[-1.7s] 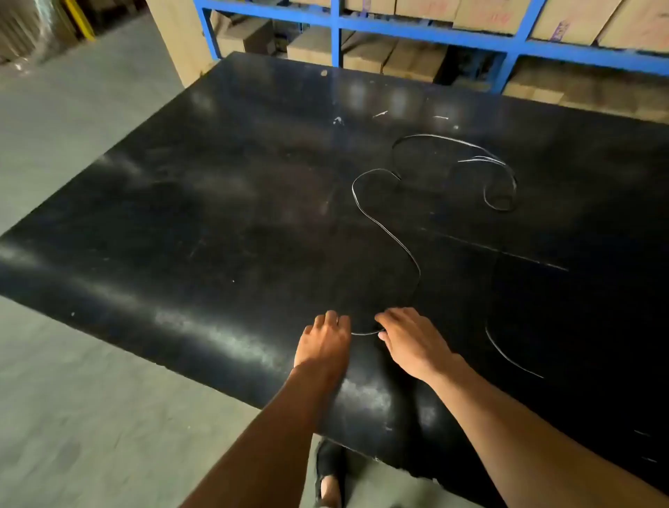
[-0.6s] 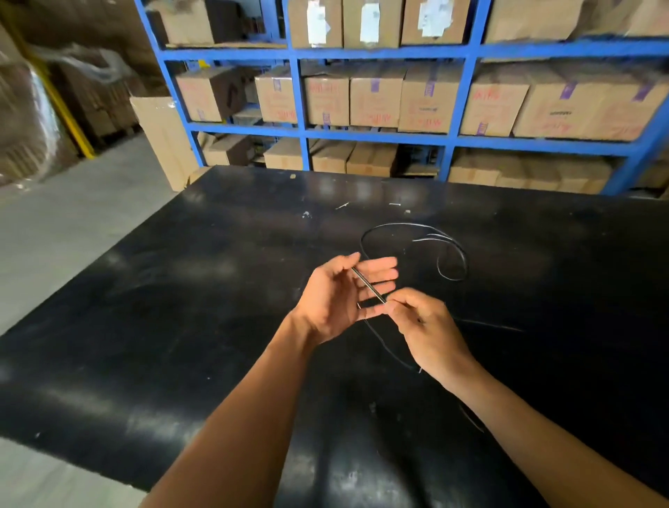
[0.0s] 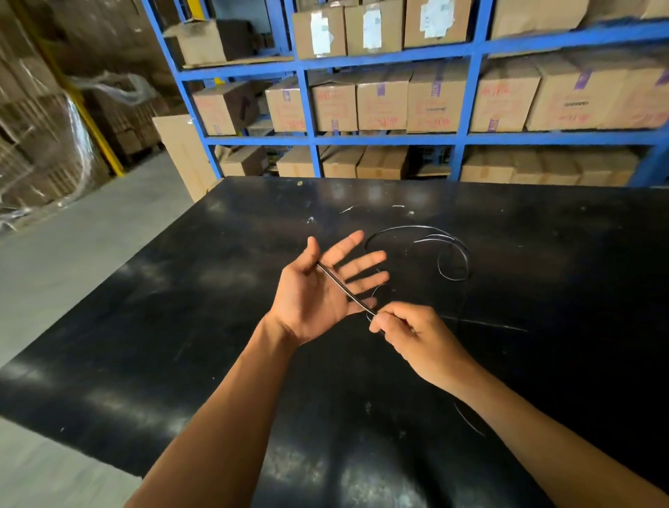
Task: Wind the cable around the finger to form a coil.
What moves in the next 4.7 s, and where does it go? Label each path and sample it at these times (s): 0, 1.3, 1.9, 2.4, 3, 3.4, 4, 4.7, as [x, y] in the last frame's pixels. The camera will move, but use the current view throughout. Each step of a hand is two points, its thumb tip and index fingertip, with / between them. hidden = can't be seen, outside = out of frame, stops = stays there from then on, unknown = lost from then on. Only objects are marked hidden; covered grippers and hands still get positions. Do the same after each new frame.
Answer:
black cable: [371, 288] [339, 261] [360, 304] [348, 285] [369, 308] [331, 258] [352, 256] [362, 281]
left hand: [321, 239]/[368, 244] [292, 255]/[330, 267] [315, 195]/[353, 204] [318, 197]/[371, 205] [351, 278]/[397, 301] [308, 219]/[348, 232] [328, 175]/[376, 185] [341, 235]/[389, 253]
right hand: [379, 317]/[372, 332] [368, 263]/[386, 277] [356, 359]/[352, 381] [350, 355]/[356, 359] [394, 223]/[398, 222] [368, 229]/[382, 231] [344, 330]/[339, 351] [392, 201]/[391, 211]

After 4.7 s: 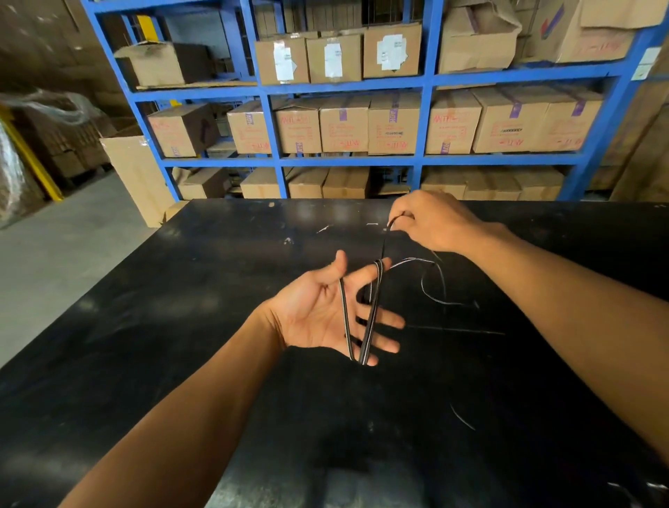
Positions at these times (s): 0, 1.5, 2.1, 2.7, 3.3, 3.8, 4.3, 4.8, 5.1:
black cable: [373, 299] [367, 284] [374, 300] [342, 265] [375, 288] [387, 324] [363, 259] [372, 254] [374, 259]
left hand: [355, 255]/[399, 270] [343, 225]/[400, 241] [355, 258]/[398, 277] [313, 215]/[351, 228] [358, 224]/[412, 245] [375, 265]/[422, 291] [333, 214]/[381, 232] [340, 204]/[391, 216] [347, 202]/[402, 215]
right hand: [393, 221]/[392, 230] [393, 247]/[384, 249] [390, 215]/[397, 210] [350, 324]/[357, 343] [398, 299]/[395, 309] [426, 213]/[418, 214] [381, 275]/[386, 279] [375, 332]/[380, 355] [367, 325]/[371, 341]

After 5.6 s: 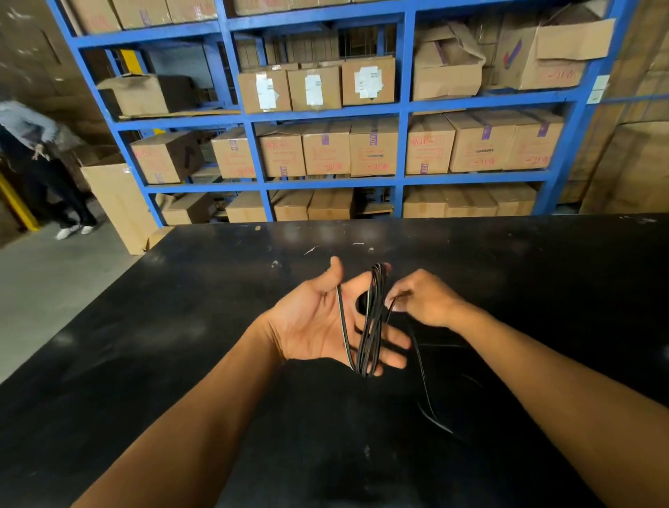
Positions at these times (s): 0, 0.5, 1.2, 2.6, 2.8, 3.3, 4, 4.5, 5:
black cable: [371, 319] [362, 331] [347, 277] [359, 318] [349, 297] [350, 279] [363, 279] [392, 318] [406, 344]
left hand: [354, 258]/[409, 279] [343, 280]/[391, 300] [313, 232]/[357, 245] [333, 270]/[377, 287] [318, 253]/[362, 266] [315, 238]/[360, 247] [338, 232]/[392, 240] [375, 254]/[433, 273] [393, 284]/[443, 311]
right hand: [392, 305]/[383, 308] [385, 238]/[379, 241] [364, 323]/[363, 339] [383, 263]/[393, 260] [375, 295]/[382, 285] [362, 339]/[377, 344] [390, 375]/[393, 378] [424, 293]/[423, 287] [421, 243]/[423, 240]

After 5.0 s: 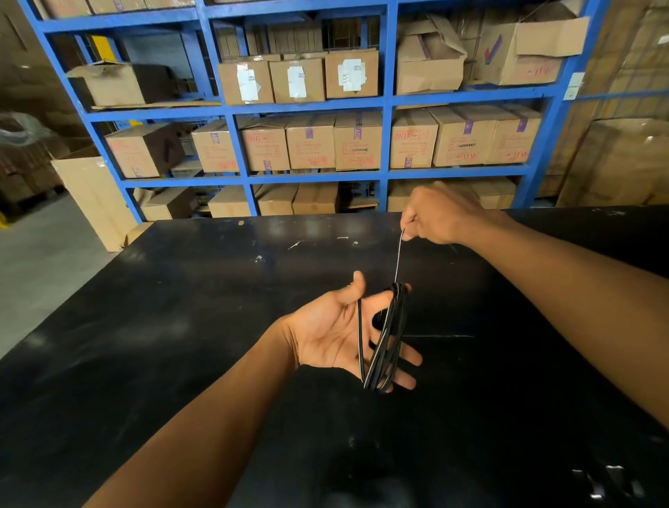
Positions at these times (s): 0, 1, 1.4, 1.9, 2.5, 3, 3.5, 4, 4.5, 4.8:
black cable: [387, 335] [338, 288] [343, 276] [348, 277] [344, 286] [350, 290] [351, 289] [351, 289] [365, 302] [370, 310]
left hand: [374, 276]/[422, 302] [303, 247]/[340, 260] [304, 240]/[340, 247] [307, 239]/[353, 244] [315, 246]/[358, 252] [326, 245]/[367, 254] [331, 241]/[374, 251] [331, 242]/[377, 251] [337, 256]/[359, 290] [342, 279]/[353, 294]
right hand: [401, 235]/[403, 232] [368, 289]/[366, 284] [362, 317]/[357, 324] [353, 340]/[343, 332] [358, 328]/[353, 315] [365, 310]/[356, 312] [366, 311]/[358, 309] [369, 313]/[352, 307] [378, 328]/[371, 318] [385, 333]/[378, 323]

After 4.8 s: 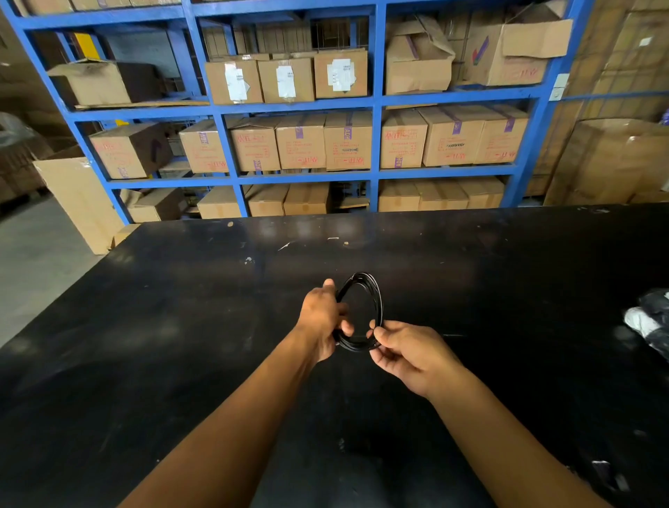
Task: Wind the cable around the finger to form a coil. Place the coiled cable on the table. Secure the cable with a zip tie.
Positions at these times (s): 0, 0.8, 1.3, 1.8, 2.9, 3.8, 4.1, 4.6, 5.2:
black cable: [359, 312] [372, 349] [374, 370] [389, 366] [512, 433] [498, 408] [467, 366] [446, 360] [458, 358]
small black clip: hidden hidden hidden hidden hidden [631, 386] [520, 360] [480, 334] [495, 329]
left hand: [330, 281]/[341, 296] [358, 309]/[363, 326] [361, 327]/[368, 346] [379, 321]/[380, 341] [505, 388]/[506, 405] [486, 370]/[485, 387] [456, 326]/[459, 345] [442, 318]/[446, 332] [454, 320]/[458, 329]
right hand: [373, 335]/[367, 325] [387, 324]/[384, 291] [383, 343]/[377, 327] [404, 338]/[400, 327] [575, 470]/[565, 443] [569, 390]/[563, 377] [493, 371]/[482, 365] [468, 348]/[464, 346] [480, 339]/[473, 328]

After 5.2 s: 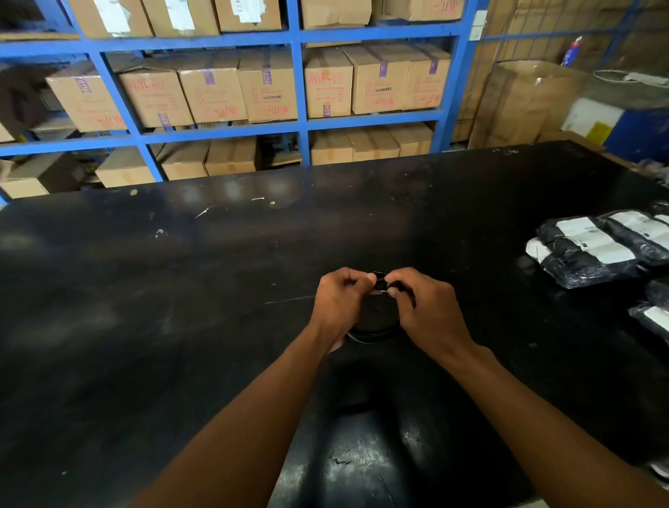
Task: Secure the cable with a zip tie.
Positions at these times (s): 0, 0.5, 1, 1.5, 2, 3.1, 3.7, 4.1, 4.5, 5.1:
black cable: [374, 311] [376, 315] [375, 323] [379, 337] [380, 339] [387, 345] [387, 321] [394, 339] [426, 343] [445, 360]
small black clip: [385, 284] [387, 287] [390, 293] [395, 309] [398, 312] [406, 319] [420, 319] [432, 347] [462, 362] [477, 385]
left hand: [369, 273]/[373, 282] [375, 285]/[376, 287] [377, 295]/[379, 296] [383, 308]/[387, 309] [387, 311]/[389, 312] [394, 319]/[398, 319] [362, 279]/[374, 305] [385, 281]/[389, 308] [404, 306]/[417, 309] [432, 333]/[446, 327]
right hand: [393, 289]/[386, 279] [400, 276]/[390, 272] [401, 281]/[392, 282] [406, 303]/[396, 303] [407, 304]/[398, 305] [409, 321]/[398, 322] [417, 302]/[412, 304] [416, 314]/[410, 302] [443, 321]/[440, 309] [506, 363]/[502, 358]

